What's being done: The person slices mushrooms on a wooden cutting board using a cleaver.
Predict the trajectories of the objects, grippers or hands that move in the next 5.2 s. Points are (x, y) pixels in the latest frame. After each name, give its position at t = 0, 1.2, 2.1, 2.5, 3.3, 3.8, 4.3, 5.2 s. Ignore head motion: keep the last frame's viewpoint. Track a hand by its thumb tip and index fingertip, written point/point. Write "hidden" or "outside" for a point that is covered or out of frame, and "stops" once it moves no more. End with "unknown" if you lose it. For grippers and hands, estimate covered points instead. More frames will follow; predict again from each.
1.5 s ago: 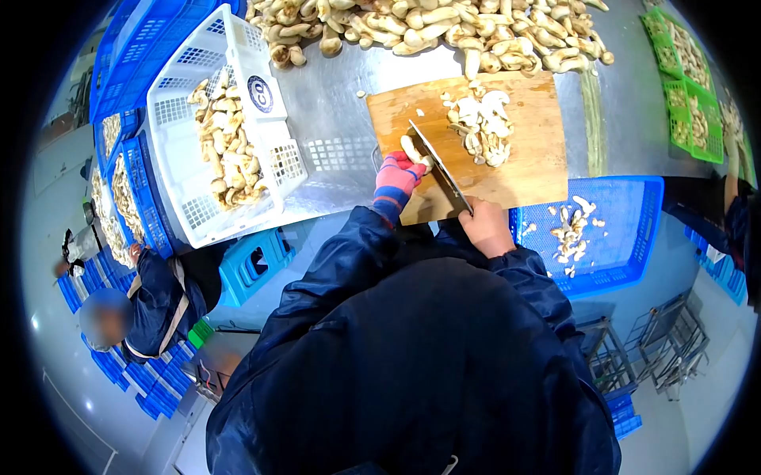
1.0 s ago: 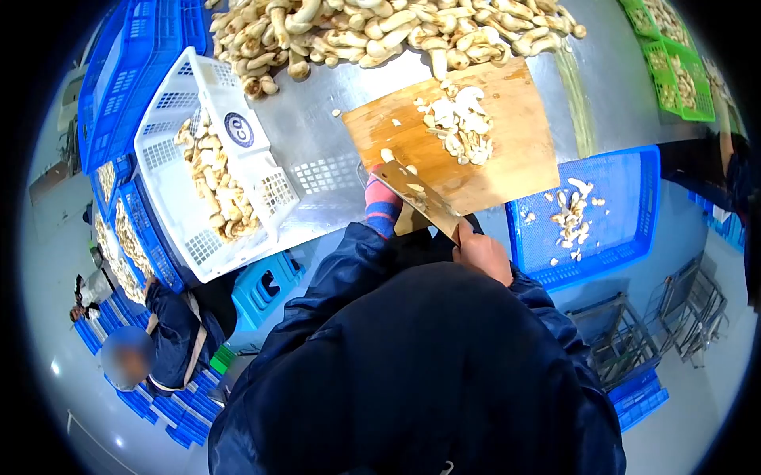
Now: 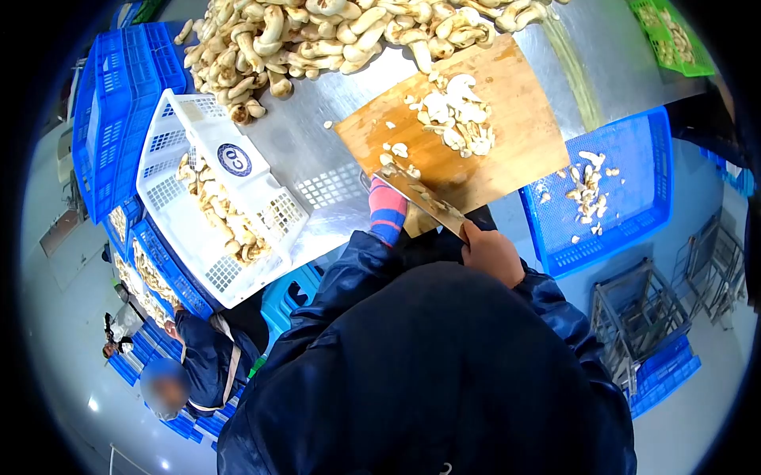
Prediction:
cleaver: (422, 199) (447, 132) (439, 164) (415, 148) (426, 208) (416, 180) (438, 198) (440, 135)
left hand: (404, 181)/(403, 169) (222, 165)/(221, 149) (396, 191)/(394, 166) (394, 188)/(389, 164) (411, 175)/(405, 172) (418, 174)/(397, 163) (395, 169)/(400, 164) (230, 196)/(238, 163)
right hand: (465, 245)/(470, 236) (477, 175)/(475, 164) (483, 208)/(481, 199) (458, 189)/(460, 187) (478, 243)/(481, 227) (469, 210)/(472, 202) (486, 230)/(486, 220) (481, 179)/(476, 162)

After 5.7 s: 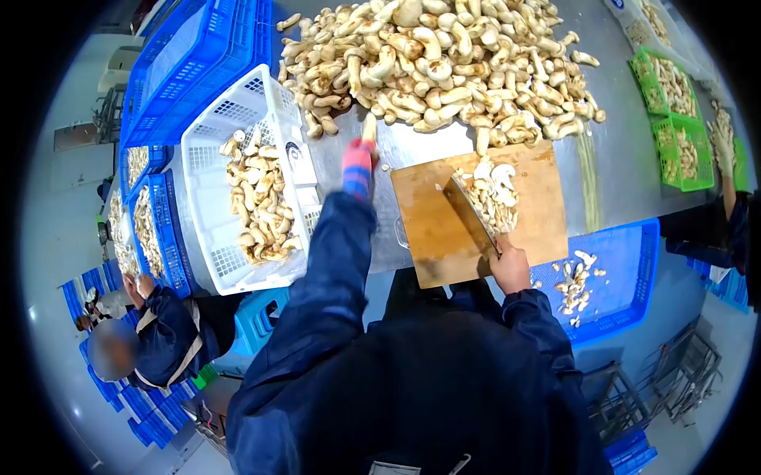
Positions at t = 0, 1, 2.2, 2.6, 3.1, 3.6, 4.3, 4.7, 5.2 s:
cleaver: (474, 210) (462, 202) (438, 230) (456, 256) (445, 209) (482, 210) (481, 211) (484, 211) (472, 226)
thick mushroom with a round cap: (369, 131) (429, 214) hidden (422, 218) (427, 226) (321, 238) hidden hidden hidden
long curved mushroom: hidden hidden hidden hidden hidden hidden (375, 111) (425, 224) (431, 215)
left hand: (374, 143)/(368, 138) (422, 225)/(426, 218) (433, 229)/(434, 224) (438, 229)/(437, 225) (433, 240)/(429, 228) (318, 252)/(325, 219) (388, 111)/(386, 109) (437, 220)/(438, 200) (425, 240)/(417, 215)
right hand: (495, 251)/(496, 241) (479, 243)/(480, 243) (475, 267)/(479, 260) (492, 297)/(494, 289) (470, 247)/(473, 246) (496, 253)/(495, 244) (492, 256)/(492, 247) (494, 253)/(493, 244) (493, 274)/(492, 270)

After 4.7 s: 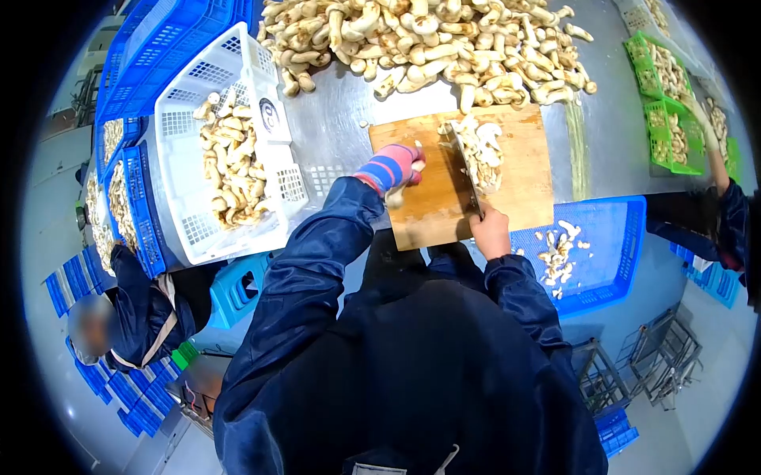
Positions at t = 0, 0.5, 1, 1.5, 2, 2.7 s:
cleaver: (467, 169) (454, 184) (439, 151) (441, 176) (462, 172) (466, 177)
long curved mushroom: (404, 180) (410, 172) (405, 175) (403, 177) (404, 171) (422, 177)
left hand: (417, 177)/(418, 157) (404, 198)/(396, 172) (397, 198)/(391, 173) (399, 202)/(392, 180) (405, 179)/(395, 167) (419, 190)/(408, 168)
right hand: (477, 213)/(476, 204) (477, 234)/(476, 231) (454, 196)/(457, 194) (459, 223)/(458, 225) (476, 220)/(474, 218) (482, 224)/(481, 217)

